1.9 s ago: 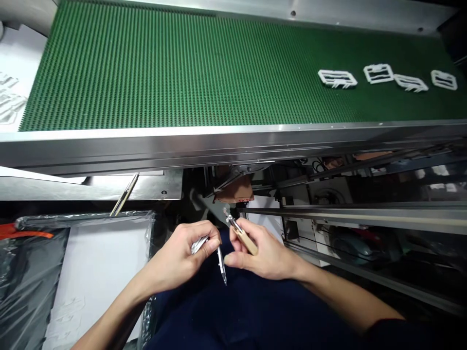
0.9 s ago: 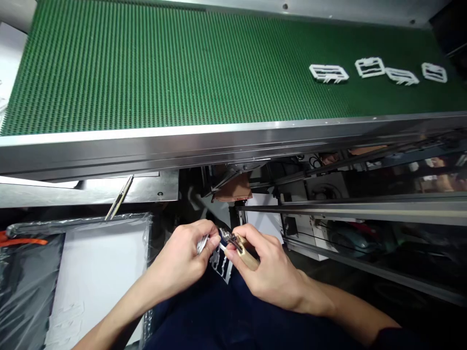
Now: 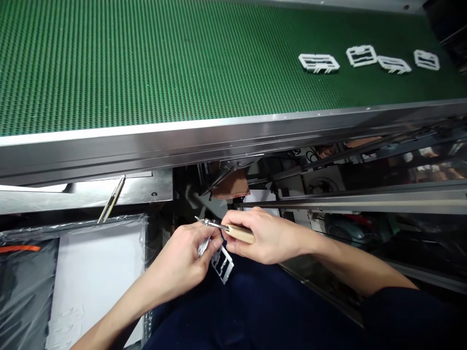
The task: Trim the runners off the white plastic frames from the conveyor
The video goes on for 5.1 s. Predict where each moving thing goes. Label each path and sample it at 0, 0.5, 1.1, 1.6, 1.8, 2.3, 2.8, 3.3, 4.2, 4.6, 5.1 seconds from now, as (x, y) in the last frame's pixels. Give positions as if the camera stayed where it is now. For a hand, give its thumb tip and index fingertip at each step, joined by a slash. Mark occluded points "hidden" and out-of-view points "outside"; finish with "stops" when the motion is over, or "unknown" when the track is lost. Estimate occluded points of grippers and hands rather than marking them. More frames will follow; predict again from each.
beige-handled cutting pliers: (229, 229) (228, 231) (246, 238) (249, 236) (249, 234) (247, 211) (242, 218) (242, 217) (237, 217) (242, 205) (233, 216)
bunch of white plastic frames: (217, 258) (218, 256) (216, 253) (219, 254) (215, 246) (205, 239) (204, 242) (203, 244) (200, 246) (200, 245) (196, 247)
left hand: (223, 239)/(221, 252) (226, 236)/(220, 251) (221, 234)/(214, 247) (226, 236)/(219, 250) (231, 248)/(226, 237) (203, 215)/(220, 215) (205, 219)/(222, 222) (203, 219)/(220, 221) (203, 218)/(218, 219) (198, 215)/(217, 213) (197, 217)/(213, 215)
right hand: (233, 246)/(230, 241) (233, 246)/(227, 240) (262, 242)/(250, 235) (265, 231)/(262, 232) (260, 235)/(265, 235) (252, 216)/(250, 210) (251, 221)/(251, 216) (247, 219)/(249, 219) (245, 217)/(250, 216) (243, 211)/(251, 212) (238, 219)/(239, 213)

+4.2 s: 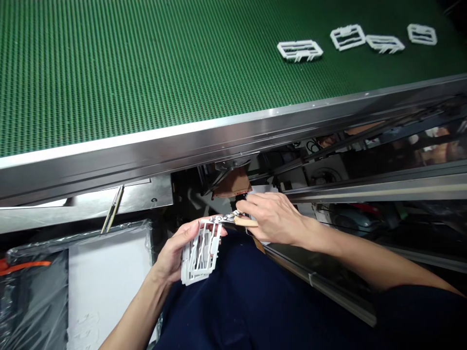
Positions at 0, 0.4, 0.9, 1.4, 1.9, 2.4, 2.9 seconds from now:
beige-handled cutting pliers: (236, 219) (241, 206) (232, 218) (232, 217) (232, 213) (171, 192) (132, 201)
bunch of white plastic frames: (201, 252) (201, 251) (197, 253) (197, 253) (197, 251) (159, 269) hidden
left hand: (201, 224)/(218, 223) (197, 220)/(216, 216) (196, 223)/(212, 218) (196, 222)/(212, 214) (196, 218)/(211, 218) (143, 246)/(156, 240) unknown
right hand: (244, 218)/(250, 217) (242, 212)/(250, 212) (238, 220)/(239, 214) (239, 219)/(241, 213) (236, 213)/(241, 214) (165, 193)/(176, 191) (126, 204)/(129, 187)

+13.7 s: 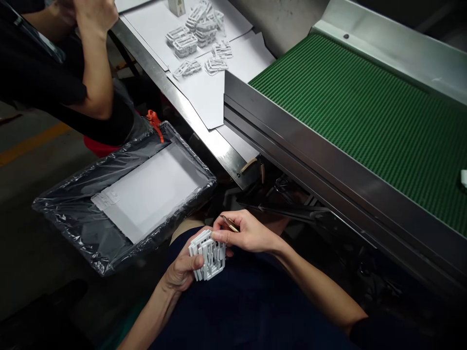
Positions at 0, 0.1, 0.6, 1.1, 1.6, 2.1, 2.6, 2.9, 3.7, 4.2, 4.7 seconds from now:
bunch of white plastic frames: (208, 256) (208, 255) (210, 255) (215, 257) (217, 255) (220, 254) (221, 256) (222, 255) (224, 252) (218, 246) (217, 241)
slim metal utility knife: (230, 224) (230, 224) (231, 224) (224, 218) (224, 217) (228, 217) (222, 234) (227, 221) (241, 172) (240, 158) (240, 158)
left hand: (205, 257)/(220, 235) (204, 256)/(220, 231) (204, 256)/(221, 227) (211, 261)/(230, 238) (216, 257)/(230, 233) (221, 258)/(235, 231) (224, 257)/(240, 238) (223, 258)/(238, 240) (222, 254)/(233, 237) (223, 241)/(226, 229) (219, 221)/(225, 222)
right hand: (214, 238)/(219, 238) (214, 238)/(219, 238) (216, 242)/(220, 238) (219, 234)/(218, 233) (220, 235)/(225, 236) (225, 233)/(224, 234) (230, 234)/(234, 236) (231, 233)/(232, 233) (233, 164)/(234, 156) (231, 248)/(225, 231) (227, 240)/(229, 232)

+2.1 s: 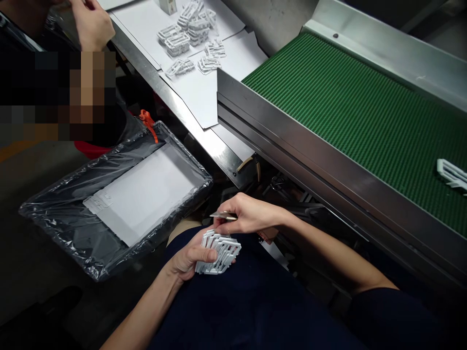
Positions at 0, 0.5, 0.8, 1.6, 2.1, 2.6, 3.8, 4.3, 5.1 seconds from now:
bunch of white plastic frames: (217, 253) (218, 254) (219, 254) (221, 251) (215, 245) (214, 240) (215, 244) (222, 247) (219, 245)
slim metal utility knife: (224, 216) (219, 233) (223, 220) (237, 170) (235, 157) stops
left hand: (218, 256)/(231, 229) (221, 255)/(237, 236) (220, 256)/(235, 238) (219, 252)/(229, 235) (220, 240)/(223, 227) (215, 220)/(222, 220) (223, 242)/(224, 229) (233, 243)/(230, 235) (230, 243)/(226, 235)
right hand: (221, 232)/(220, 232) (227, 232)/(230, 235) (228, 231)/(229, 232) (229, 163)/(230, 155) (228, 246)/(221, 229) (224, 239)/(226, 230) (226, 242)/(225, 225) (231, 221)/(236, 227) (229, 222)/(231, 223)

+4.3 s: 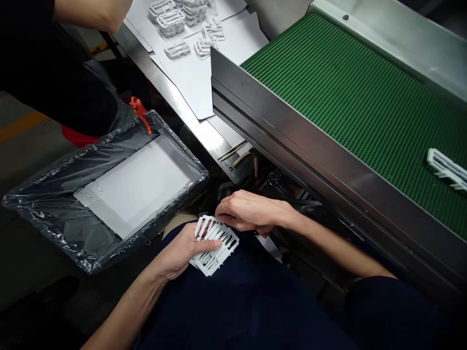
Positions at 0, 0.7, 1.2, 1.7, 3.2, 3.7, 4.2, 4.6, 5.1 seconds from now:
bunch of white plastic frames: (214, 245) (211, 243) (202, 231) (187, 232) (186, 233) (188, 231) (191, 234) stops
slim metal utility knife: (233, 151) (233, 151) (233, 151) hidden (217, 197) (220, 218) (226, 221) (227, 223) (228, 220)
left hand: (225, 242)/(223, 232) (223, 241)/(219, 232) (211, 226)/(213, 221) (195, 225)/(196, 217) (186, 220)/(197, 213) (200, 235)/(191, 213) (202, 238)/(194, 216) stops
right hand: (224, 219)/(230, 225) (222, 219)/(224, 220) (224, 177)/(227, 181) unknown

